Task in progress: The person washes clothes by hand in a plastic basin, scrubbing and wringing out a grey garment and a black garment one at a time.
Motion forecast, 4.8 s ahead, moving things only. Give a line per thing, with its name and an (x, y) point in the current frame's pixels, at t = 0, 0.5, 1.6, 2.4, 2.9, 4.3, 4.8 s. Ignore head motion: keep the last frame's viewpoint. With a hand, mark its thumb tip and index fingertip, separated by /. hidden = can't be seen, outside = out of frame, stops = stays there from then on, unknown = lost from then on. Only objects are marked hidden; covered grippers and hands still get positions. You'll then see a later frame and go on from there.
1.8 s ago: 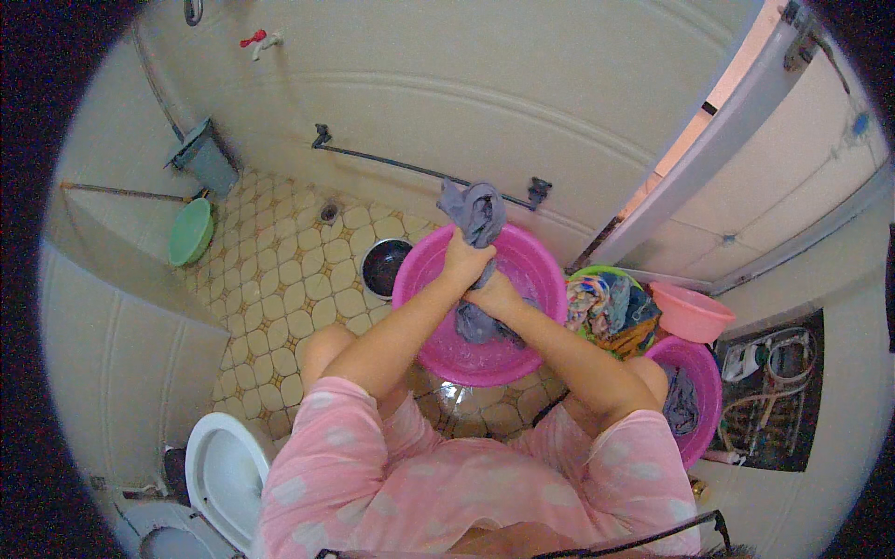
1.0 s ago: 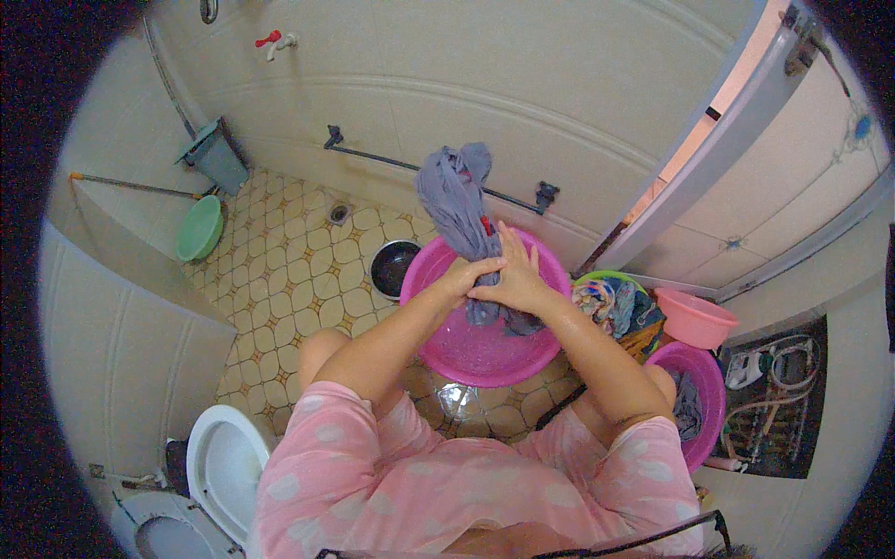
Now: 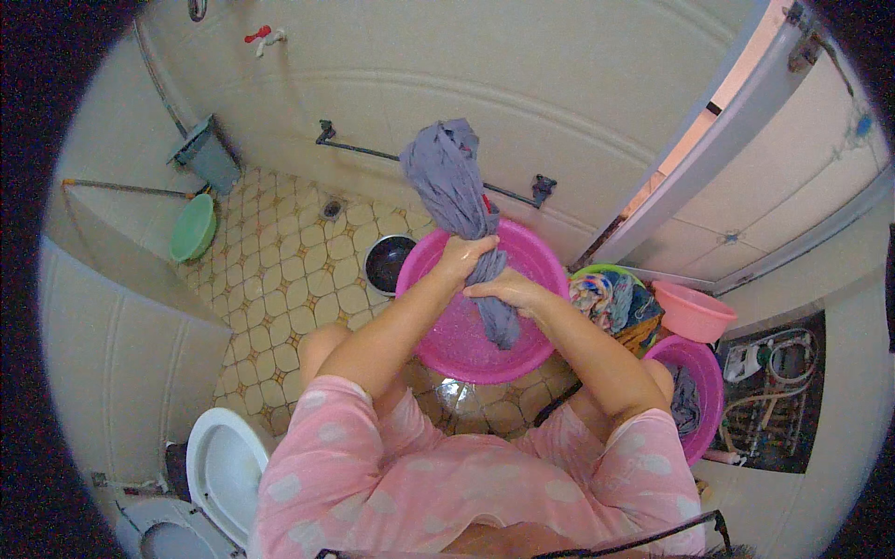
grey garment with red label: (468, 221) (496, 227) (427, 192) (467, 205) (477, 211) (464, 247) (502, 273)
left hand: (495, 238)/(493, 235) (502, 255)/(483, 222) (464, 213)/(457, 201) (492, 238)/(486, 215) (500, 249)/(497, 224) (443, 245)/(428, 202) (495, 267)/(471, 234)
right hand: (468, 292)/(465, 274) (464, 292)/(463, 274) (500, 257)/(462, 282) (480, 267)/(468, 262) (468, 295)/(467, 288) (492, 265)/(500, 222) (496, 296)/(521, 254)

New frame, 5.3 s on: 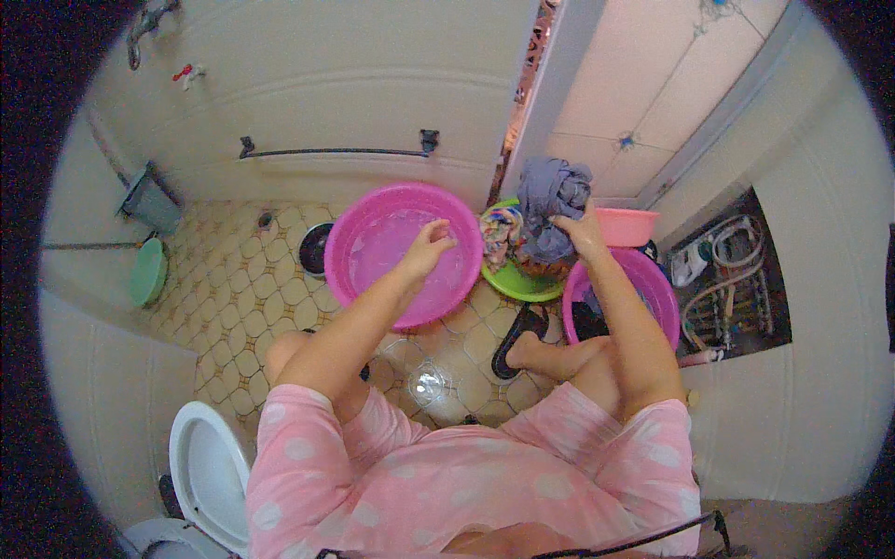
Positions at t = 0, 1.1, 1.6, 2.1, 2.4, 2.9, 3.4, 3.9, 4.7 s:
plain grey garment: (594, 298) (594, 298) (594, 298) (625, 297) (622, 301) (619, 268) (470, 180) (383, 246) (368, 265)
left hand: (454, 241)/(445, 221) (500, 321)/(501, 302) (521, 303)/(525, 289) (524, 307)/(528, 296) (517, 304)/(520, 295) (540, 287)/(532, 267) (446, 209)/(444, 195) (398, 237)/(378, 214) (368, 237)/(353, 223)

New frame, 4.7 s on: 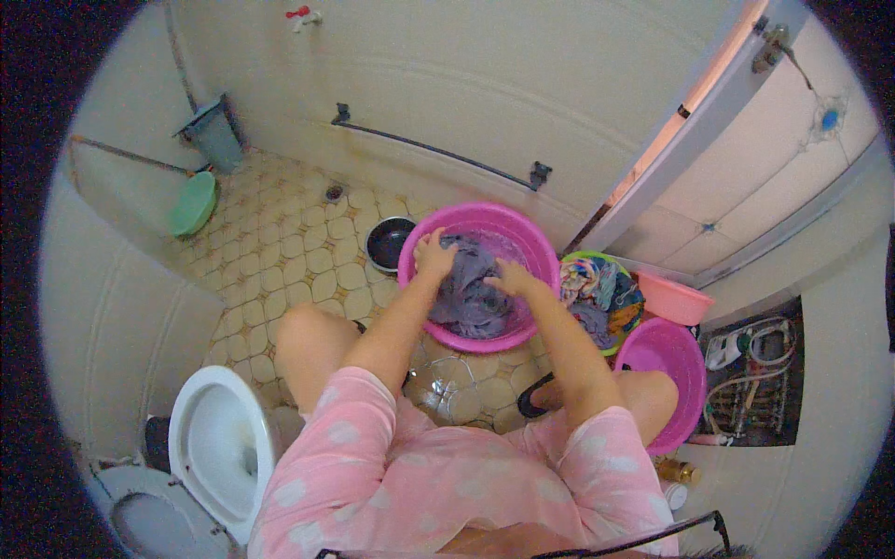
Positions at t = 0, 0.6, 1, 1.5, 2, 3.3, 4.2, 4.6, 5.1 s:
plain grey garment: (468, 286) (464, 297) (467, 303) (470, 289) (476, 299) (472, 277) (489, 267) (485, 281) (501, 271)
left hand: (456, 249)/(442, 230) (467, 300)/(463, 275) (467, 290)/(459, 282) (460, 251)/(454, 255) (465, 295)/(462, 276) (485, 240)/(487, 232) (470, 238)/(477, 231) (491, 259)/(497, 242) (481, 312)/(483, 292)
right hand: (486, 283)/(496, 258) (471, 290)/(490, 275) (475, 281)/(487, 270) (475, 256)/(483, 263) (475, 297)/(485, 280) (481, 253)/(486, 241) (542, 237)/(543, 234) (519, 250)/(517, 238) (549, 219)/(545, 209)

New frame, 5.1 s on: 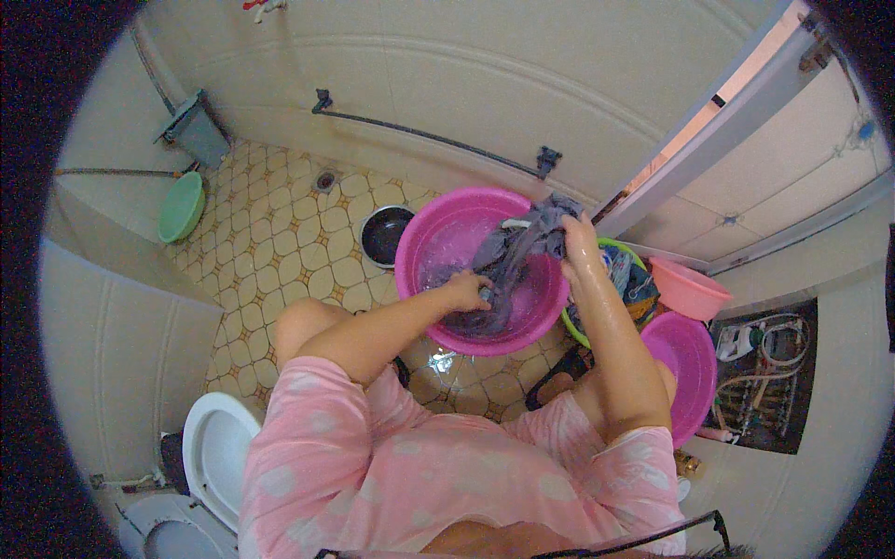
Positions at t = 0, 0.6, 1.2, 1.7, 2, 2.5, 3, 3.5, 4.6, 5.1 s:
plain grey garment: (506, 266) (516, 249) (496, 281) (497, 282) (503, 274) (493, 269) (512, 235) (537, 231) (481, 295) (473, 286)
left hand: (485, 310)/(487, 287) (516, 285)/(504, 277) (499, 236)/(503, 232) (478, 288)/(479, 259) (470, 269)/(474, 254) (492, 206)/(504, 200) (469, 285)/(461, 234) (492, 256)/(475, 240) (472, 275)/(475, 259) (467, 249)/(470, 248)
right hand: (559, 216)/(555, 204) (574, 205)/(566, 194) (524, 269)/(522, 229) (538, 260)/(531, 248) (558, 256)/(549, 243) (516, 255)/(514, 223) (551, 184)/(544, 174) (603, 202)/(592, 197) (489, 299)/(495, 275) (490, 265)/(503, 241)

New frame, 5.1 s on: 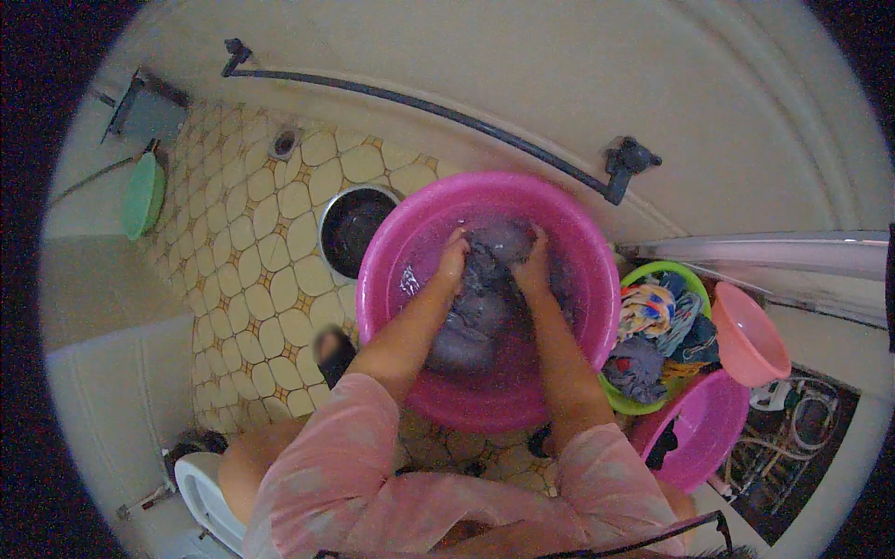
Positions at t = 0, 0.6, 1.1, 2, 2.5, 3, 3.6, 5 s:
plain grey garment: (482, 291) (481, 305) (487, 311) (514, 287) (480, 299) (486, 283) (490, 292) (488, 295)
left hand: (479, 239)/(484, 233) (483, 243)/(497, 245) (478, 280)/(489, 256) (487, 289)/(489, 260) (479, 267)/(480, 232) (474, 216)/(485, 220) (504, 233)/(501, 235) (484, 268)/(478, 235)
right hand: (509, 265)/(531, 229) (486, 263)/(499, 254) (522, 267)/(540, 257) (560, 259)/(548, 245) (503, 271)/(512, 245) (489, 251)/(506, 233) (523, 251)/(528, 249) (503, 263)/(512, 238)

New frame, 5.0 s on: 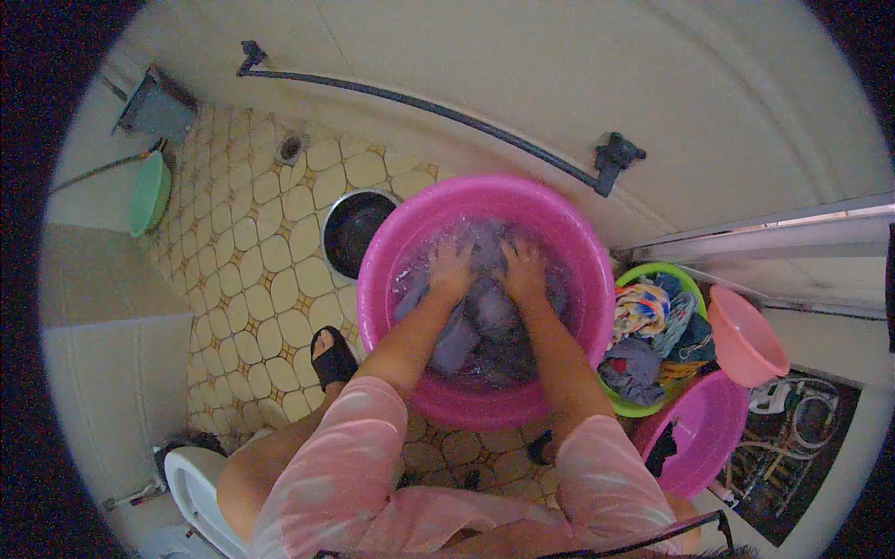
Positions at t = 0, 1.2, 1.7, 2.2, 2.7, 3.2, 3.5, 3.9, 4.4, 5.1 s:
plain grey garment: (482, 300) (486, 301) (477, 305) (490, 306) (487, 310) (486, 304) (492, 305) (494, 301) (483, 308) (498, 310)
left hand: (479, 274)/(473, 242) (472, 263)/(468, 242) (463, 231)/(487, 234) (497, 238)/(497, 238) (472, 291)/(472, 262) (474, 238)/(479, 232) (472, 240)/(485, 241) (482, 241)/(481, 236) (476, 275)/(471, 246) (464, 245)/(480, 245)
right hand: (497, 269)/(506, 244) (505, 260)/(526, 237) (477, 260)/(500, 238) (511, 255)/(519, 254) (509, 278)/(505, 252) (482, 268)/(500, 242) (465, 278)/(474, 269) (532, 249)/(542, 250) (498, 276)/(498, 252) (462, 280)/(476, 275)

